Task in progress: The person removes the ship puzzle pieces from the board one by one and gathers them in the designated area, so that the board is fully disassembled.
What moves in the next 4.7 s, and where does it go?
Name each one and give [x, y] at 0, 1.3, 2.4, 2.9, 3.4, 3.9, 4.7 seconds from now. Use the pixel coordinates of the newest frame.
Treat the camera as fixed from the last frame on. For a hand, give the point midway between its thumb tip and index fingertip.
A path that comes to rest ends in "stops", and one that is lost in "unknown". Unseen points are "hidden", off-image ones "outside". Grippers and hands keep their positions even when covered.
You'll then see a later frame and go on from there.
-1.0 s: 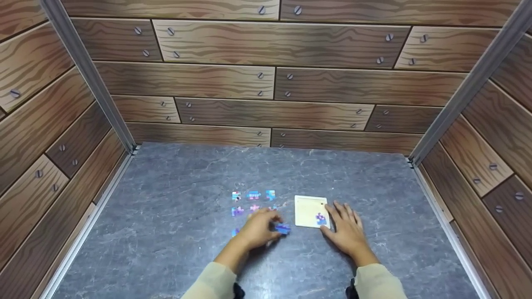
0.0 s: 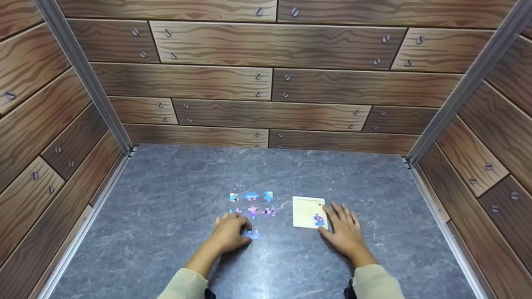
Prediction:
purple and blue puzzle corner piece: [318, 220] [318, 220] [319, 219] [317, 217] [317, 217] [316, 215] [294, 221]
left hand: [259, 238] [292, 217] [324, 221] [322, 220] [320, 221] [319, 219] [299, 225]

